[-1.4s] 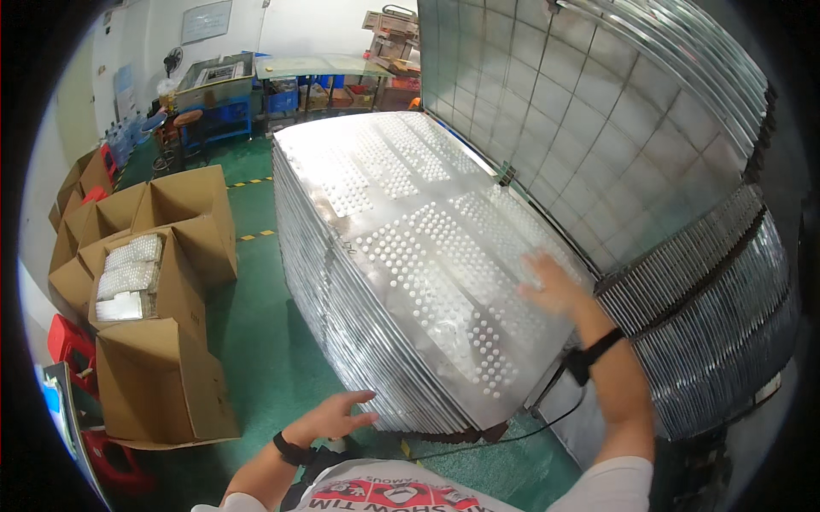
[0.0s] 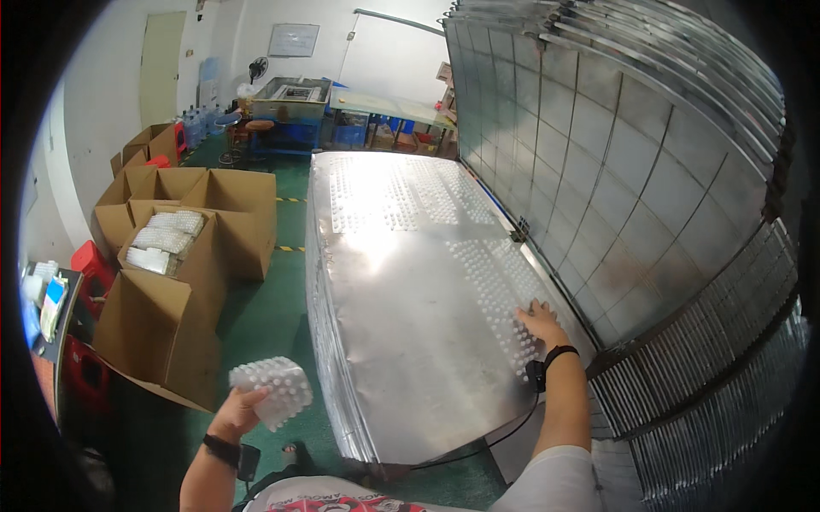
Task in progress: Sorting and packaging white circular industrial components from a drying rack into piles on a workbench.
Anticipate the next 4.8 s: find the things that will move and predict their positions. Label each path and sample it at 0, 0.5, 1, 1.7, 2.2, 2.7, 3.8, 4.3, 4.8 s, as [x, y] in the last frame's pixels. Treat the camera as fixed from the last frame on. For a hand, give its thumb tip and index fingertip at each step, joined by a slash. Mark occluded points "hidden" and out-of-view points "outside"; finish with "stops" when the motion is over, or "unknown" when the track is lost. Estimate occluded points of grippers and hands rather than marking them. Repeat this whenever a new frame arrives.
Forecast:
stack of clear sheets with white round components: [273, 389] [312, 382] [316, 368] [233, 277] [285, 254] [304, 249] [286, 243] [303, 243] [302, 254]
left hand: [268, 389]/[277, 369] [321, 369]/[339, 370] [302, 350]/[320, 352] [213, 258]/[239, 261] [278, 225]/[295, 238] [293, 216]/[311, 229] [276, 232]/[290, 240] [299, 220]/[311, 228] [294, 218]/[315, 233]
right hand: [514, 311]/[535, 300] [376, 385]/[419, 353] [294, 421]/[316, 387] [298, 205]/[325, 190] [378, 221]/[404, 209] [317, 241]/[346, 216] [449, 214]/[466, 210] [359, 231]/[384, 214] [311, 242]/[320, 221]

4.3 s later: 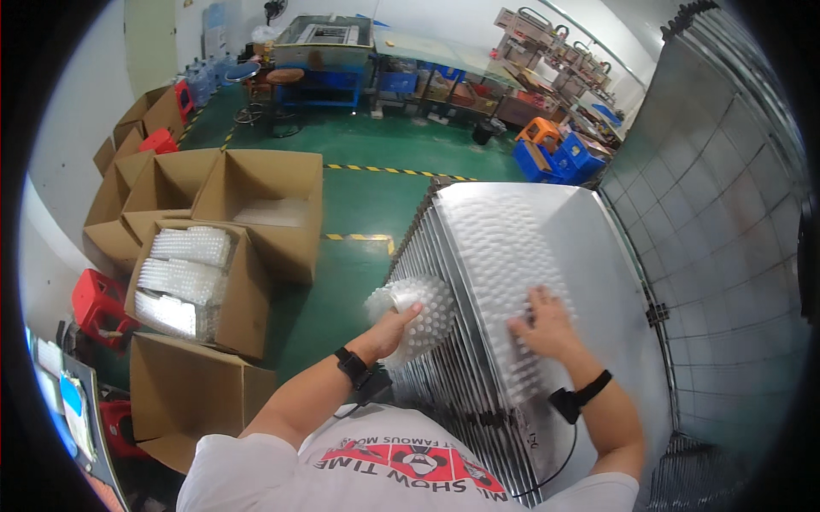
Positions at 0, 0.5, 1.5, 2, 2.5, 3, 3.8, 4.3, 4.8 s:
stack of clear sheets with white round components: [414, 316] [409, 327] [405, 320] [402, 323] [407, 335] [409, 328] [384, 325] [402, 333] [405, 336]
hinged metal drying tray: [557, 320] [557, 320] [635, 288] [712, 257] stops
left hand: [420, 305]/[429, 301] [407, 294]/[434, 306] [378, 267]/[417, 288] [399, 285]/[420, 300] [383, 280]/[429, 294] [371, 285]/[418, 295] [341, 287]/[385, 292] [391, 296]/[418, 306] [390, 312]/[418, 320]
right hand: [510, 324]/[534, 289] [461, 364]/[468, 325] [679, 482]/[692, 481] [540, 302]/[563, 277] [448, 339]/[487, 301] [430, 353]/[453, 315] [581, 280]/[594, 270] [446, 330]/[488, 305] [435, 385]/[451, 353]

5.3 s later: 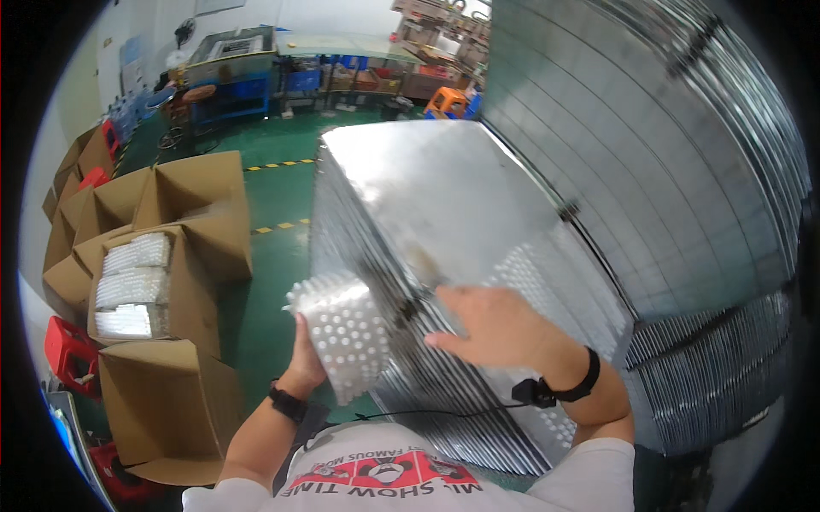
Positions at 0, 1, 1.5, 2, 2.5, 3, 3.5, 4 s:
stack of clear sheets with white round components: [345, 333] [414, 406] [417, 410] [408, 406] [388, 408] [407, 398] [422, 397] [396, 396]
hinged metal drying tray: [474, 230] [474, 230] [474, 230] [474, 230] [474, 230] [474, 230] [474, 230] [507, 264]
left hand: [294, 307]/[350, 301] [397, 401]/[416, 384] [380, 390]/[419, 380] [362, 382]/[398, 376] [343, 401]/[376, 381] [396, 386]/[410, 374] [404, 387]/[418, 374] [363, 380]/[386, 376]
right hand: [438, 338]/[454, 300] [480, 413]/[500, 360] [450, 460]/[462, 406] [576, 311]/[588, 290] [557, 300]/[567, 281] [473, 402]/[500, 362] [451, 450]/[463, 406] [542, 423]/[549, 406]

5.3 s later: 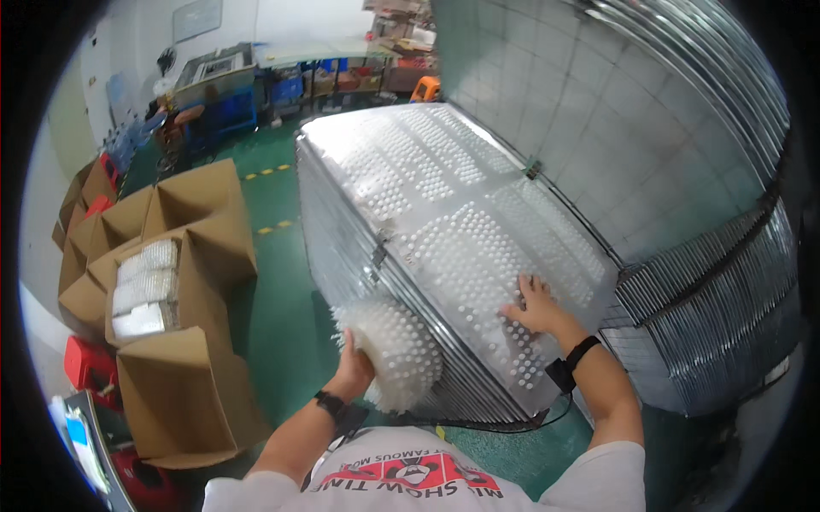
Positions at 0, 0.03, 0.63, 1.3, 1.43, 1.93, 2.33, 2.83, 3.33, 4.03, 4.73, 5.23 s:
stack of clear sheets with white round components: [391, 352] [391, 352] [404, 358] [400, 359] [405, 361] [385, 361] [402, 357] [413, 370] [355, 352] [282, 263] [313, 235] [310, 234]
left hand: [353, 329]/[379, 330] [352, 327]/[378, 331] [361, 335]/[403, 335] [348, 342]/[389, 339] [358, 346]/[394, 341] [336, 349]/[375, 337] [359, 347]/[394, 342] [374, 349]/[411, 351] [329, 336]/[363, 335] [258, 244]/[286, 241] [285, 213]/[314, 217] [281, 220]/[308, 217]
right hand: [502, 308]/[520, 274] [498, 312]/[517, 278] [459, 374]/[465, 336] [513, 326]/[527, 293] [560, 273]/[572, 252] [547, 250]/[562, 237] [521, 308]/[540, 280] [479, 373]/[495, 330] [376, 419]/[383, 375] [402, 160]/[416, 147] [341, 215]/[365, 180] [330, 199]/[347, 166]

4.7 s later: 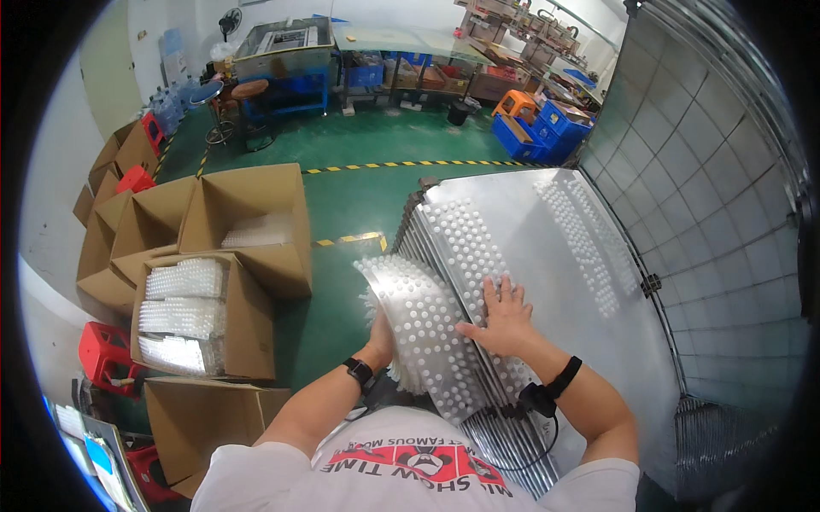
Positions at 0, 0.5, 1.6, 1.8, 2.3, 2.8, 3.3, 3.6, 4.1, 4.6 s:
stack of clear sheets with white round components: [413, 326] [409, 324] [416, 326] [416, 328] [407, 318] [374, 321] [339, 318] [321, 331] [284, 414] [265, 496]
hinged metal drying tray: [557, 294] [557, 294] [557, 294] [557, 294] [557, 294] [562, 313] [723, 245] [701, 214] hidden hidden
left hand: [381, 294]/[414, 297] [372, 298]/[407, 299] [379, 302]/[411, 302] [386, 300]/[419, 299] [379, 306]/[407, 310] [369, 302]/[396, 305] [332, 334]/[353, 346] [321, 348]/[343, 356] [262, 439]/[252, 414] [274, 507]/[255, 488]
right hand: [462, 329]/[493, 280] [462, 324]/[486, 277] [496, 297]/[525, 265] [445, 324]/[484, 291] [425, 374]/[442, 338] [545, 444]/[563, 424] [737, 324]/[768, 324] [423, 342]/[440, 301] [318, 423]/[277, 387] [301, 499]/[255, 501]

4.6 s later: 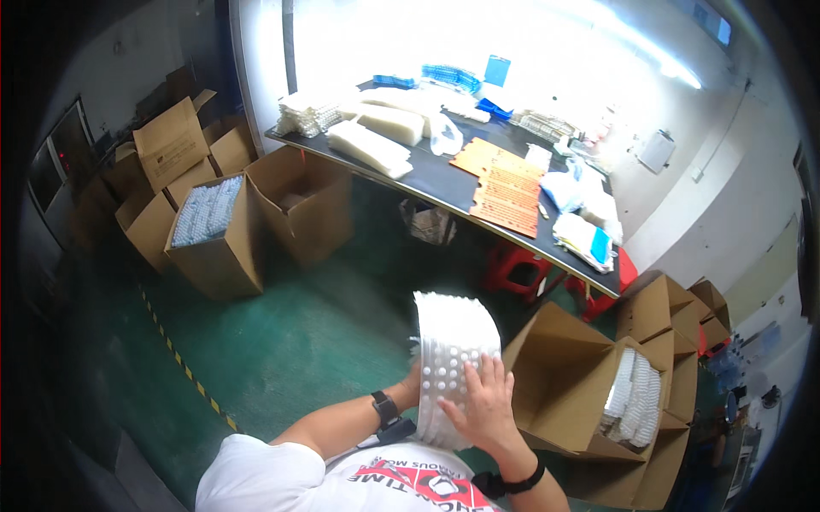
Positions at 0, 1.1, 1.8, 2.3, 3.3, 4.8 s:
stack of clear sheets with white round components: [456, 365] [472, 182] [480, 209] [484, 210] [383, 119] [290, 71]
left hand: [434, 350]/[459, 352] [481, 183]/[461, 186] [469, 199]/[468, 201] [471, 203]/[471, 203] [388, 100]/[393, 103] [277, 66]/[274, 65]
right hand: [442, 403]/[471, 366] [487, 181]/[500, 186] [514, 211]/[503, 214] unknown

